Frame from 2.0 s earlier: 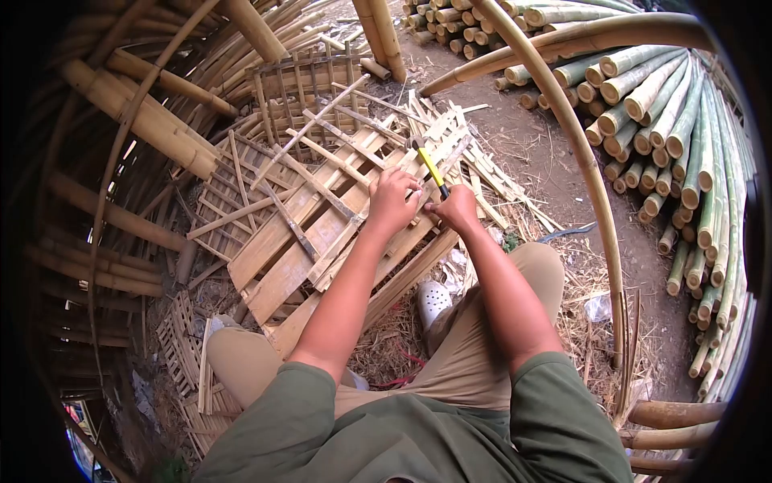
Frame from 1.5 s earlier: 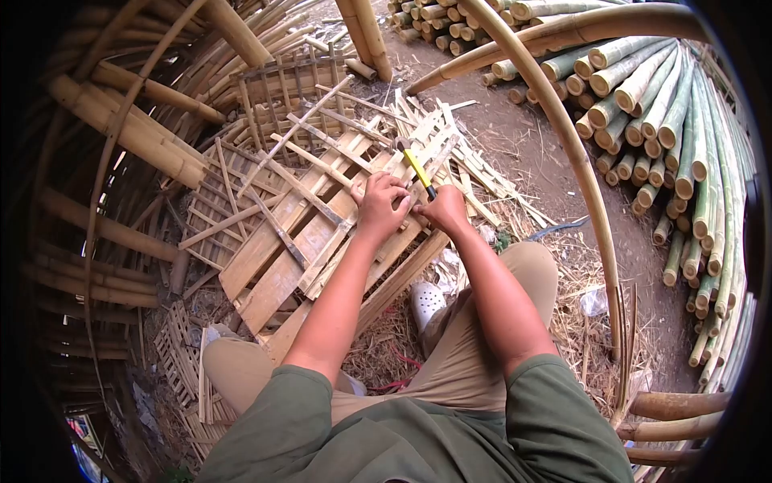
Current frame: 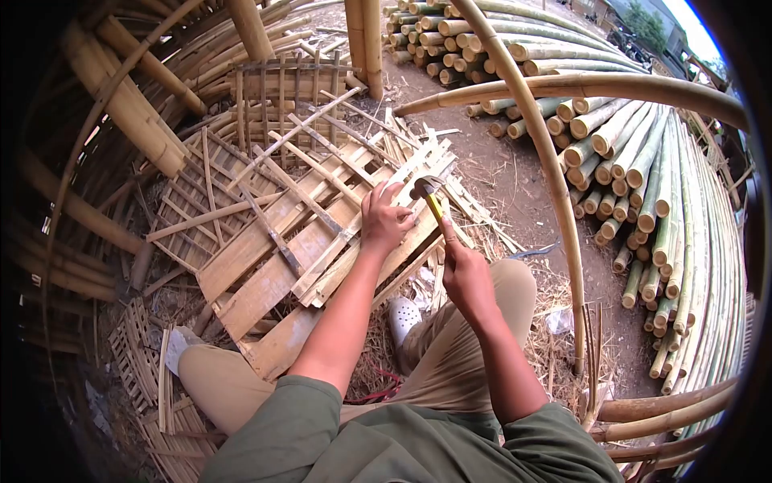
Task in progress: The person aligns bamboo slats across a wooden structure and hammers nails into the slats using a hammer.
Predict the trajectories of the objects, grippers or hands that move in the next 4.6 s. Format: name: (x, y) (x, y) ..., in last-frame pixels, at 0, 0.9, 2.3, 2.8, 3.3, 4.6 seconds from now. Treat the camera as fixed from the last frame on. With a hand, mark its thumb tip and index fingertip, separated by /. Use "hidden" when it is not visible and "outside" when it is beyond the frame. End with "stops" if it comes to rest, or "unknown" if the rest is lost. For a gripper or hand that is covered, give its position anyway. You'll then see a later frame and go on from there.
claw hammer with yellow and black handle: (439, 217) (433, 228) (440, 239) (440, 238) (440, 240) (420, 192)
bamboo slat lattice panel: (338, 197) (338, 197) (349, 194) (347, 196) (352, 194) (351, 171)
left hand: (411, 217)/(408, 213) (410, 219)/(408, 216) (407, 230)/(397, 221) (406, 232)/(398, 222) (405, 222)/(397, 217) (363, 187)/(359, 182)
right hand: (447, 256)/(442, 219) (448, 262)/(439, 230) (439, 258)/(443, 235) (442, 258)/(444, 235) (437, 259)/(443, 240) (389, 187)/(399, 198)

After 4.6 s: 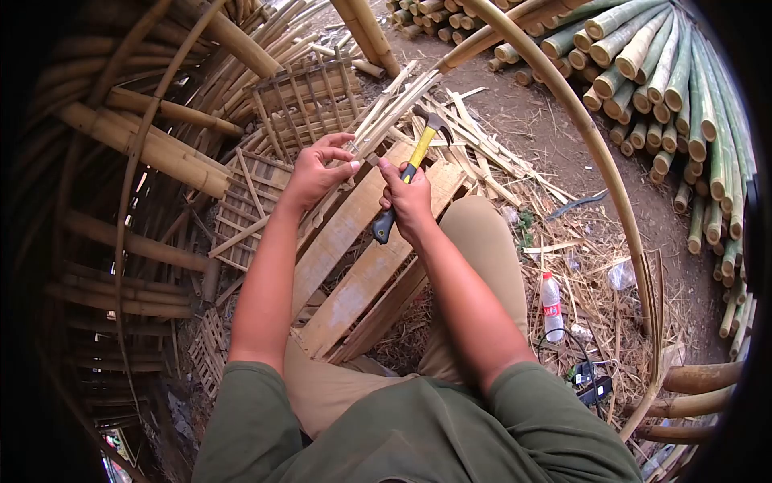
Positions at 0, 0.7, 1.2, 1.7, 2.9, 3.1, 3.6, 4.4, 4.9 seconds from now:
claw hammer with yellow and black handle: (417, 157) (405, 170) (410, 170) (418, 166) (420, 192) (423, 196) (420, 204) stops
bamboo slat lattice panel: (350, 155) (349, 154) (351, 158) (352, 159) (359, 168) (357, 172) (353, 177) stops
left hand: (358, 167)/(356, 162) (357, 177)/(355, 170) (361, 176)/(358, 169) (362, 178)/(358, 170) (377, 204)/(372, 197) (366, 198)/(365, 189) (381, 201)/(367, 181) (383, 209)/(370, 181) (388, 230)/(370, 184)
right hand: (382, 160)/(400, 168) (373, 168)/(395, 175) (376, 166)/(397, 173) (380, 167)/(405, 169) (391, 200)/(407, 197) (395, 205)/(410, 201) (396, 213)/(412, 204) (395, 218)/(409, 210) (397, 221)/(414, 213)

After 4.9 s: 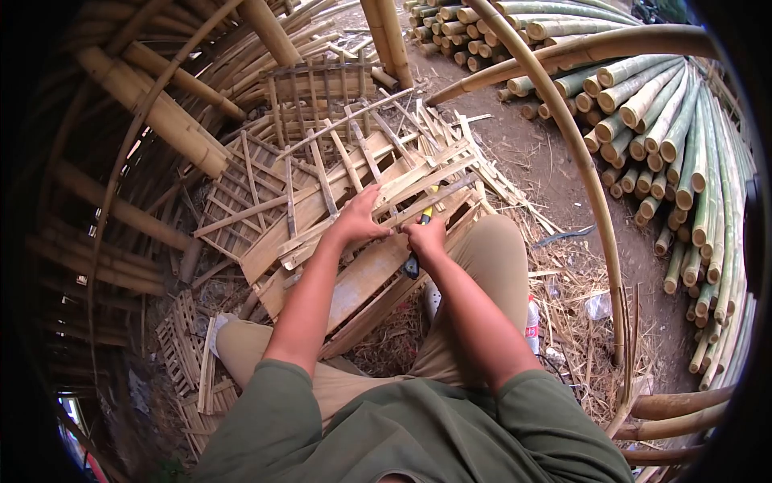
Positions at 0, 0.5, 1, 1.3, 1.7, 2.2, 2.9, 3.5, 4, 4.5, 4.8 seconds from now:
claw hammer with yellow and black handle: (425, 219) (436, 229) (448, 251) (447, 250) (446, 268) (449, 249) (443, 250) (431, 251) (424, 247) (426, 244) (435, 231)
left hand: (391, 233)/(379, 187) (395, 223)/(380, 192) (383, 214)/(373, 201) (381, 211)/(371, 201) (384, 214)/(372, 203) (384, 212)/(371, 204) (377, 207)/(374, 192) (373, 212)/(363, 194) stops
right hand: (401, 227)/(417, 221) (423, 227)/(424, 240) (443, 261)/(449, 276) (444, 262)/(453, 279) (438, 284)/(449, 295) (435, 265)/(447, 278) (435, 266)/(445, 280) (434, 266)/(441, 269) (426, 265)/(438, 268) (428, 262)/(439, 266) (423, 254)/(434, 260)

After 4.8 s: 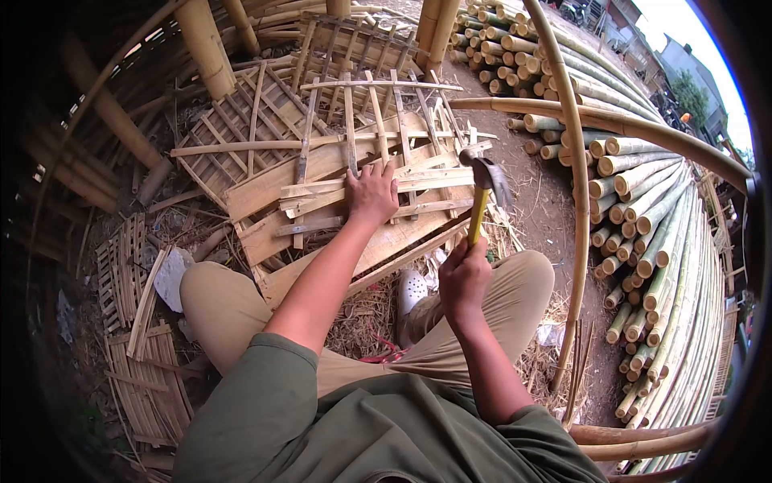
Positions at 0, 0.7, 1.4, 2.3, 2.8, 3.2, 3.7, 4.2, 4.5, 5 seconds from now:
claw hammer with yellow and black handle: (476, 220) (441, 235) (455, 207) (460, 211) (458, 221) (478, 228) (461, 203) (443, 221) (480, 193) (442, 222)
left hand: (394, 180)/(389, 162) (392, 179)/(389, 160) (413, 211)/(414, 198) (383, 177)/(381, 153) (391, 181)/(384, 169) stops
right hand: (461, 238)/(465, 246) (440, 253)/(446, 260) (450, 220)/(451, 232) (454, 209)/(453, 199) (443, 209)/(442, 230) (496, 187)/(482, 236) (448, 195)/(452, 203) (437, 210)/(440, 221) (476, 173)/(468, 189) (436, 212)/(440, 227)

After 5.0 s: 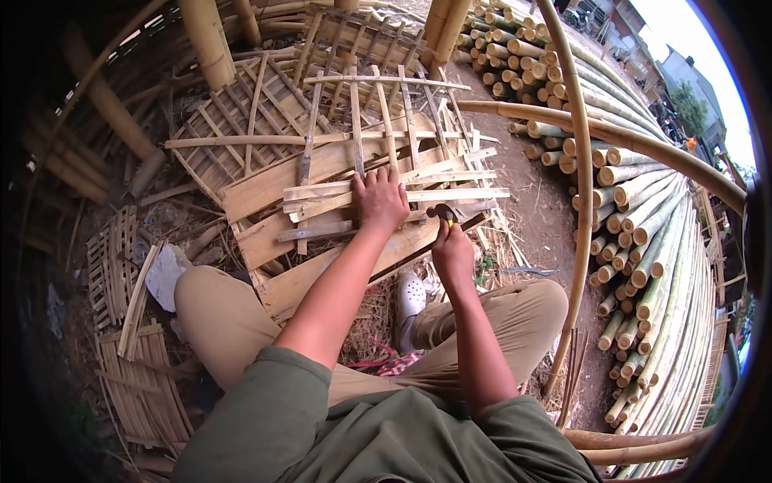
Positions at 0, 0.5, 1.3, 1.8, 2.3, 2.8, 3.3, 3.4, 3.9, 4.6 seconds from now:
claw hammer with yellow and black handle: (450, 231) (450, 229) (450, 231) (452, 247) (446, 232) (444, 228) (439, 220) (437, 221) (443, 240) (460, 237)
right hand: (445, 220)/(447, 235) (442, 226)/(448, 236) (441, 224)/(446, 238) (454, 222)/(444, 237) (431, 209)/(433, 218) (430, 209)/(430, 218) (425, 212)/(427, 219) (424, 214)/(428, 222) (439, 227)/(436, 240) (454, 228)/(452, 240)

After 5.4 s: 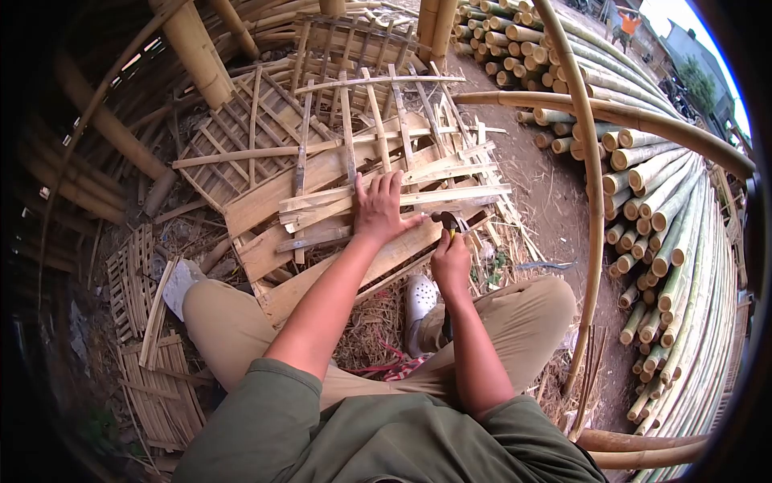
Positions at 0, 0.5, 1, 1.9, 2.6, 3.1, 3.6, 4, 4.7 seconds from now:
claw hammer with yellow and black handle: (451, 242) (451, 240) (444, 238) (467, 234) (443, 237) (454, 233) (468, 228) (457, 233) (454, 227)
left hand: (425, 218)/(397, 170) (423, 218)/(397, 173) (399, 191)/(398, 173) (394, 182)/(383, 165) stops
right hand: (445, 231)/(445, 242) (444, 231)/(444, 242) (435, 229)/(437, 242) (458, 224)/(454, 227) (435, 230)/(437, 241) (444, 226)/(448, 240) (460, 216)/(456, 222) (447, 228)/(448, 238) (446, 221)/(450, 232)

